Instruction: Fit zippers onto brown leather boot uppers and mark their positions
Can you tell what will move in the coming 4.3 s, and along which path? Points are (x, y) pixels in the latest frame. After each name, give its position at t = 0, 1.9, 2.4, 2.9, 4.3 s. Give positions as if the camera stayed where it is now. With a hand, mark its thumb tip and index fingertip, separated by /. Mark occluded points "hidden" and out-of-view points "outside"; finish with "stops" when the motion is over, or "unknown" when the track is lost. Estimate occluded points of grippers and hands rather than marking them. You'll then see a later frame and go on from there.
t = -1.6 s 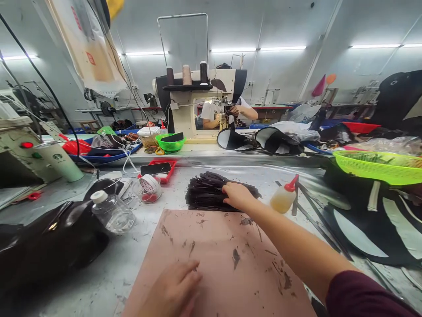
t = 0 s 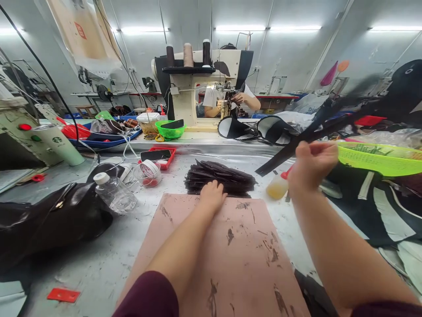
brown leather boot upper with gold buckle: (58, 218) (58, 218) (33, 232) outside (199, 178)
dark zipper: (290, 151) (235, 300) (235, 293) stops
left hand: (226, 192)/(222, 187) (158, 315)/(159, 304) (53, 232)/(49, 226) outside unknown
right hand: (291, 145)/(291, 140) outside unknown

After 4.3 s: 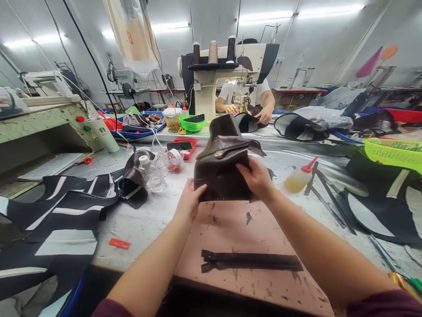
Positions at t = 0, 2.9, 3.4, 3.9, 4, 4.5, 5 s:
brown leather boot upper with gold buckle: (223, 163) (245, 218) (244, 211) (244, 208) (244, 208) (245, 203) (247, 203)
dark zipper: (251, 262) (231, 268) (244, 267) (252, 265) (256, 266) (259, 261) (223, 259)

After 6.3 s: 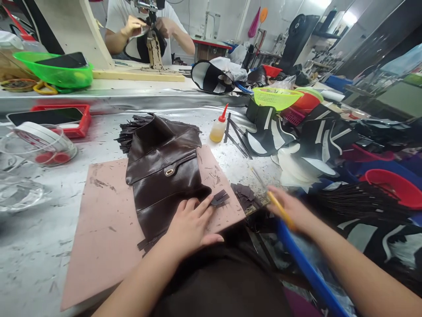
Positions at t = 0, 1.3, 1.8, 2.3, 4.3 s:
brown leather boot upper with gold buckle: (166, 176) (165, 174) (169, 173) (173, 178) (167, 233)
dark zipper: (216, 200) (146, 243) (150, 243) (155, 248) hidden
yellow-handled scissors: (276, 204) (280, 205) (278, 185) stops
left hand: (223, 239)/(213, 207) (220, 235)/(214, 205) (217, 222)/(214, 202) (219, 205)/(217, 208) (120, 216)/(118, 212)
right hand: (267, 204)/(265, 190) (266, 197)/(267, 199) (248, 189)/(243, 184) (223, 204)/(222, 207) (190, 296)/(169, 284)

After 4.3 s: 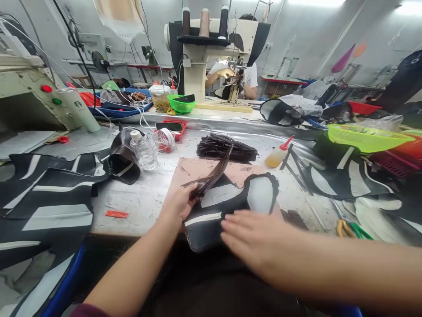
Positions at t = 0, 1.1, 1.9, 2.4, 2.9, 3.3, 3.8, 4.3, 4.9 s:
brown leather boot upper with gold buckle: (228, 204) (233, 210) (232, 200) (230, 208) (229, 207) (227, 205) (227, 205) (226, 204) (226, 213)
dark zipper: hidden (247, 202) (227, 202) (206, 220) (203, 228) hidden hidden hidden (204, 230)
left hand: (199, 183)/(198, 181) (210, 196)/(210, 196) (202, 194)/(203, 194) (201, 209)/(200, 208) (202, 218)/(198, 229) (201, 222)/(199, 225) (206, 227)/(209, 227) (202, 229)/(203, 231) (196, 243)/(193, 251)
right hand: (240, 244)/(225, 233) (255, 240)/(250, 230) (231, 232)/(231, 233) (212, 230)/(218, 234) (212, 235)/(219, 239) (211, 235)/(217, 237) (217, 232)/(221, 237) (212, 233)/(219, 237) (212, 233)/(219, 238)

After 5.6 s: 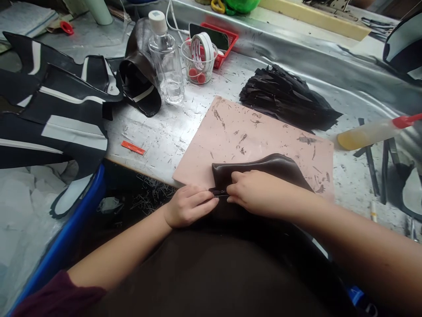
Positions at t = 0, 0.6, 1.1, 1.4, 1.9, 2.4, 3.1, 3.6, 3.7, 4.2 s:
dark zipper: (220, 192) (223, 191) (222, 191) (221, 191) (226, 191) (235, 188) (247, 190) (260, 188) (261, 185) (262, 185)
left hand: (211, 203)/(218, 203) (214, 211)/(221, 209) (218, 213)/(228, 207) (219, 215)/(232, 206) (220, 220)/(232, 209) (218, 210)/(232, 205) (243, 228)/(245, 195) (239, 216)/(254, 203) (241, 215)/(253, 202) (244, 212)/(255, 200)
right hand: (228, 198)/(237, 200) (239, 200)/(247, 202) (238, 193)/(244, 196) (240, 191)/(243, 195) (246, 204)/(256, 196) (258, 196)/(261, 200) (256, 192)/(261, 199) (276, 206)/(279, 200) (284, 198)/(286, 197) (284, 189)/(287, 198)

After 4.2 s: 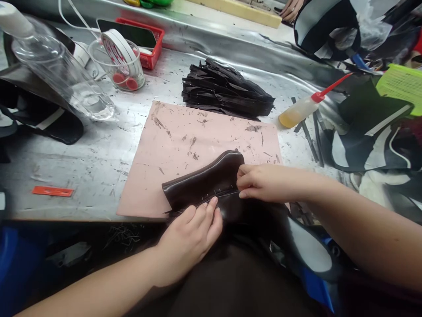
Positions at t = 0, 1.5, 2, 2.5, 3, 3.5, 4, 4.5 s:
brown leather boot upper with gold buckle: (224, 195) (230, 191) (231, 187) (227, 185) (231, 187) (223, 194) (236, 208) (241, 229)
dark zipper: (221, 194) (218, 195) (225, 191) (219, 190) (225, 187) (206, 209) (214, 202) (223, 234)
left hand: (210, 230)/(218, 211) (228, 216)/(238, 201) (225, 214)/(243, 195) (222, 216)/(242, 196) (224, 213)/(235, 203) (210, 231)/(222, 215) (184, 208)/(182, 190) (166, 255)/(194, 214)
right hand: (241, 193)/(246, 200) (258, 184)/(264, 190) (265, 185)/(274, 188) (259, 183)/(274, 188) (255, 186)/(272, 180) (252, 221)/(229, 217) (278, 175)/(263, 172) (250, 187)/(261, 186)

